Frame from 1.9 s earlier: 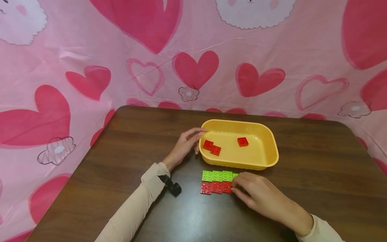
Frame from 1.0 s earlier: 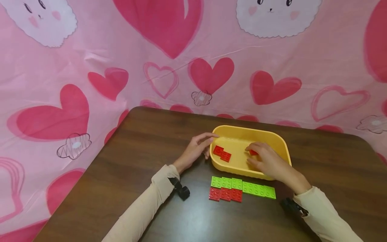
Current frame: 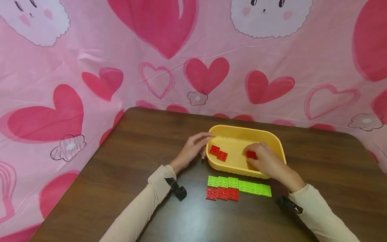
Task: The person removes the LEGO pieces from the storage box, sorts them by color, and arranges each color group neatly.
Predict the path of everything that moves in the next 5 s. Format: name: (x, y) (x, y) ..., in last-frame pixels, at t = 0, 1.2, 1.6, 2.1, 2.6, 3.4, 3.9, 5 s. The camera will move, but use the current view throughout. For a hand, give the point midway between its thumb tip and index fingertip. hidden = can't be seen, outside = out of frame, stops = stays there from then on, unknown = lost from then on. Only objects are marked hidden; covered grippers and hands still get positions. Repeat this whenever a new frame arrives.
red square LEGO piece: (251, 155) (251, 156) (250, 157) (251, 158) (248, 154) (255, 168) (250, 189) (246, 198)
right hand: (246, 159) (245, 159) (244, 158) (245, 160) (244, 156) (254, 173) (251, 195) (247, 207)

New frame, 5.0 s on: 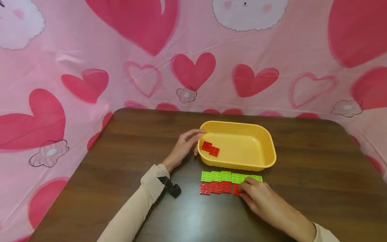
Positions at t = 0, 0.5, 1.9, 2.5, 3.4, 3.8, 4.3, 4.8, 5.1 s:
red square LEGO piece: (214, 151) (214, 151) (221, 148) (224, 146) (224, 146) (230, 151) (246, 160) (253, 179) (250, 189)
right hand: (238, 198) (234, 179) (217, 153) (220, 148) (220, 149) (225, 155) (240, 164) (246, 182) (246, 193)

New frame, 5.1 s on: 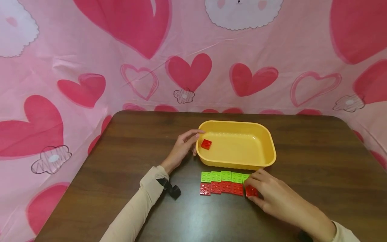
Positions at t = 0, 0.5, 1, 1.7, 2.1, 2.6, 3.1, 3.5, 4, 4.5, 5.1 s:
red square LEGO piece: (206, 144) (206, 144) (206, 144) (206, 144) (206, 144) (206, 147) (211, 149) (219, 150) (229, 150) (231, 150) (241, 148)
right hand: (247, 195) (247, 197) (242, 186) (229, 160) (211, 152) (201, 149) (205, 149) (215, 151) (230, 141) (230, 154) (240, 153)

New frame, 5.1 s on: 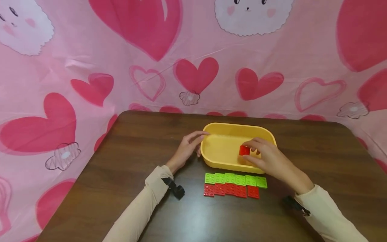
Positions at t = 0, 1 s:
red square LEGO piece: (244, 151) (267, 185)
right hand: (243, 155) (265, 190)

